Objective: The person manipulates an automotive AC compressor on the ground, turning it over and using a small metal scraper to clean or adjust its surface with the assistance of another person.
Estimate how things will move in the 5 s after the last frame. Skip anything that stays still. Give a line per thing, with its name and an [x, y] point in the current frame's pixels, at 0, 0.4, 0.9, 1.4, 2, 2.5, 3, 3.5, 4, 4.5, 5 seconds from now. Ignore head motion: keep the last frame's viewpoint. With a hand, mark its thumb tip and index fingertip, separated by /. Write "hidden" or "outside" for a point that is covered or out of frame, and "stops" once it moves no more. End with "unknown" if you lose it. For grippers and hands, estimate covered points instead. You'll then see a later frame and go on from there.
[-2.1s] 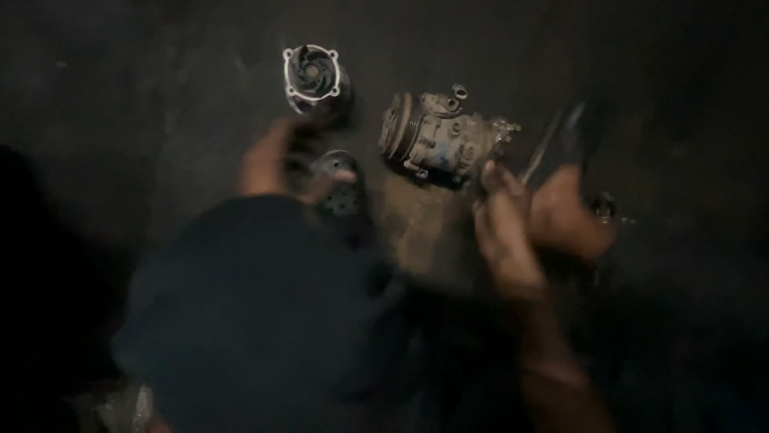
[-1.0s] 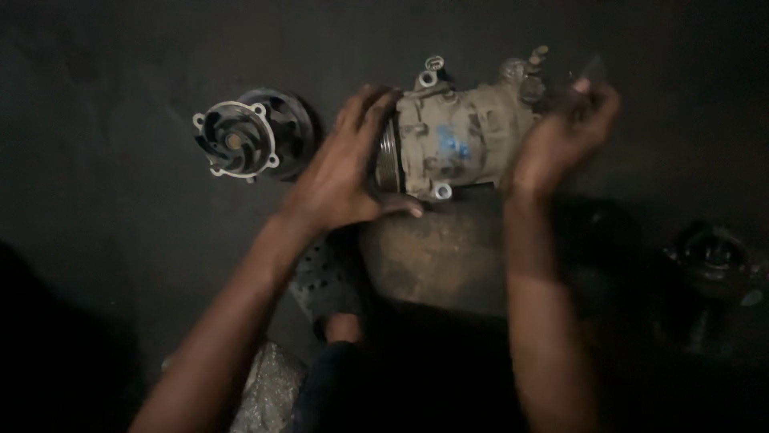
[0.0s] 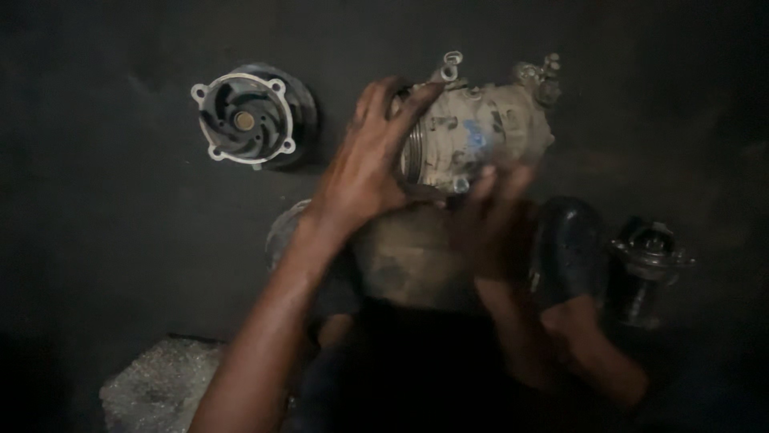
dusty AC compressor with blue label: [475, 132] [473, 135] [470, 137] [469, 138] [473, 134] [477, 155] [476, 178] stops
small flat metal scraper: [491, 159] [473, 167] [465, 156] [463, 153] [471, 130] [489, 171] [490, 202] [464, 211] [458, 200] [457, 203] [461, 211]
left hand: [441, 203]/[439, 84] [431, 202]/[440, 96] [418, 202]/[436, 99] [415, 202]/[432, 102] [385, 152]/[418, 74] [419, 219]/[432, 120] [433, 233]/[438, 149] [409, 225]/[432, 148] [414, 220]/[437, 150] [414, 220]/[434, 152] [413, 230]/[432, 150]
right hand: [463, 181]/[489, 157] [476, 181]/[479, 162] [479, 167]/[477, 161] [480, 165]/[480, 158] [482, 143]/[482, 134] [490, 185]/[493, 169] [481, 224]/[486, 210] [464, 224]/[482, 204] [467, 214]/[473, 195] [462, 221]/[473, 204] [471, 225]/[477, 210]

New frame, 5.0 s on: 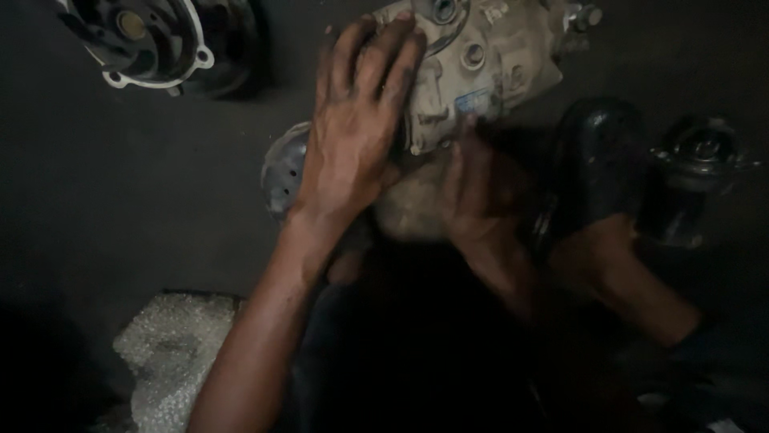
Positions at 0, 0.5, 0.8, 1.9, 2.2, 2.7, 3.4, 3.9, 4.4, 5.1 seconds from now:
dusty AC compressor with blue label: [475, 72] [475, 70] [473, 71] [470, 70] [470, 69] [472, 67] [472, 67] [470, 67] [470, 70] [472, 51]
small flat metal scraper: [466, 120] [478, 114] [480, 116] [490, 103] [458, 122] [471, 115] [467, 115] [482, 103] [501, 117] [482, 108]
left hand: [410, 150]/[418, 35] [418, 146]/[418, 32] [399, 148]/[417, 29] [402, 147]/[415, 31] [398, 151]/[414, 33] [400, 141]/[417, 30] [396, 149]/[413, 33] [395, 147]/[416, 33] [407, 151]/[415, 36] [407, 131]/outside
right hand: [478, 137]/[486, 118] [468, 140]/[476, 117] [462, 147]/[471, 122] [457, 136]/[471, 114] [461, 140]/[470, 117] [455, 153]/[464, 128] [460, 142]/[470, 116] [457, 138]/[467, 114] [480, 144]/[500, 120] [473, 132]/[481, 113]

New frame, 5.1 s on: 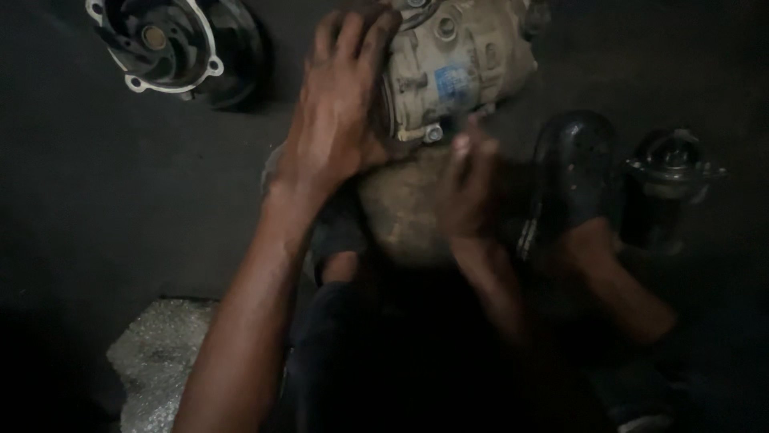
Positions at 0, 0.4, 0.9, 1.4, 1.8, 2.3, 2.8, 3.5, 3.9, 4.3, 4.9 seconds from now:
dusty AC compressor with blue label: [454, 65] [454, 65] [452, 65] [452, 59] [444, 42] [443, 35] [444, 29] stops
small flat metal scraper: [467, 119] [457, 105] [494, 103] [467, 97] [459, 85] [438, 70] [424, 67] [423, 57] [438, 61] [465, 48] [482, 15]
left hand: [399, 139]/[393, 19] [387, 140]/[388, 15] [398, 142]/[390, 12] [400, 122]/outside [402, 107]/outside [404, 107]/outside [408, 106]/outside [409, 108]/outside [408, 106]/outside [410, 110]/outside [389, 111]/outside
right hand: [460, 141]/[467, 124] [463, 128]/[485, 107] [485, 124]/[510, 104] [456, 119]/[471, 100] [453, 102]/[468, 84] [455, 80]/[458, 71] [442, 103]/[440, 81] [438, 80]/[441, 54] [440, 87]/[452, 60] [451, 80]/[464, 49] [471, 51]/[477, 25]

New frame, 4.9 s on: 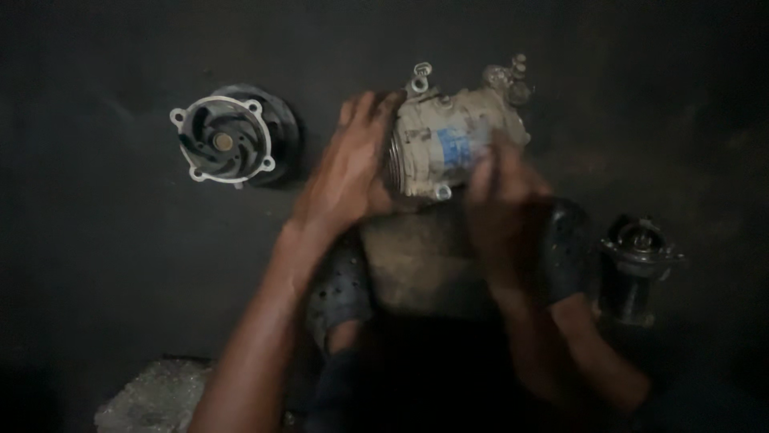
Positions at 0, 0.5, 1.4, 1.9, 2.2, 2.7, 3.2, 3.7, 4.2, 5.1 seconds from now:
small flat metal scraper: [485, 133] [485, 149] [482, 129] [484, 121] [485, 150] [488, 137] [483, 125] [477, 126] [483, 129] [486, 127]
left hand: [402, 198]/[396, 92] [422, 205]/[397, 93] [420, 207]/[397, 95] [415, 198]/[400, 93] [417, 202]/[398, 94] [413, 200]/[398, 93] [404, 192]/[402, 88] [405, 190]/[400, 91] [397, 191]/[399, 89] [407, 196]/[400, 89]
right hand: [476, 161]/[480, 139] [482, 177]/[494, 154] [486, 152]/[489, 128] [497, 136]/[494, 113] [502, 165]/[499, 143] [495, 153]/[493, 133] [492, 141]/[487, 119] [488, 145]/[482, 125] [494, 148]/[488, 127] [494, 152]/[491, 129]

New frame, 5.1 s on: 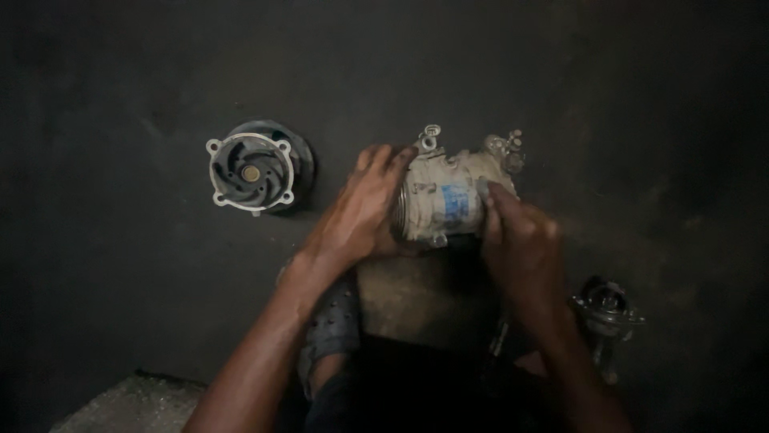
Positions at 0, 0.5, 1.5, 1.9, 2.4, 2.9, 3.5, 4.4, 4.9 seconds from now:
dusty AC compressor with blue label: [454, 195] [455, 197] [454, 200] [453, 201] [451, 201] [447, 201] [440, 202] [438, 202] [447, 202]
small flat metal scraper: [484, 189] [489, 194] [492, 213] [513, 213] [514, 208] [500, 212] [476, 220] [500, 207] [509, 205]
left hand: [406, 241]/[412, 146] [403, 241]/[411, 149] [419, 256]/[410, 152] [415, 258]/[408, 153] [415, 261]/[407, 154] [407, 257]/[407, 155] [402, 256]/[403, 155] [399, 252]/[401, 154] [408, 254]/[407, 153]
right hand: [490, 212]/[488, 192] [489, 211]/[491, 195] [492, 231]/[498, 224] [513, 232]/[517, 222] [499, 233]/[504, 227] [485, 231]/[496, 226] [483, 229]/[484, 226] [504, 219]/[505, 208] [514, 219]/[516, 207]

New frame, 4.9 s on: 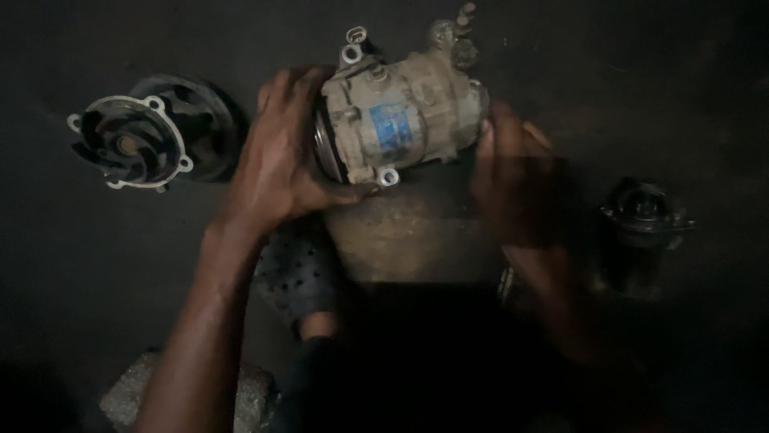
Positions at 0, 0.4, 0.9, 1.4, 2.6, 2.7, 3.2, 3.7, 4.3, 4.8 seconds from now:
small flat metal scraper: [485, 106] [484, 103] [477, 72] [481, 67] [611, 64] [680, 60] [490, 69] [472, 79] stops
right hand: [492, 123]/[497, 106] [490, 116]/[495, 98] [502, 71]/[497, 61] [513, 95]/[496, 61] [685, 113]/[650, 51] outside/[704, 42] [515, 75]/[520, 67] [491, 102]/[491, 86] [499, 90]/[490, 79] [489, 85]/[482, 77]

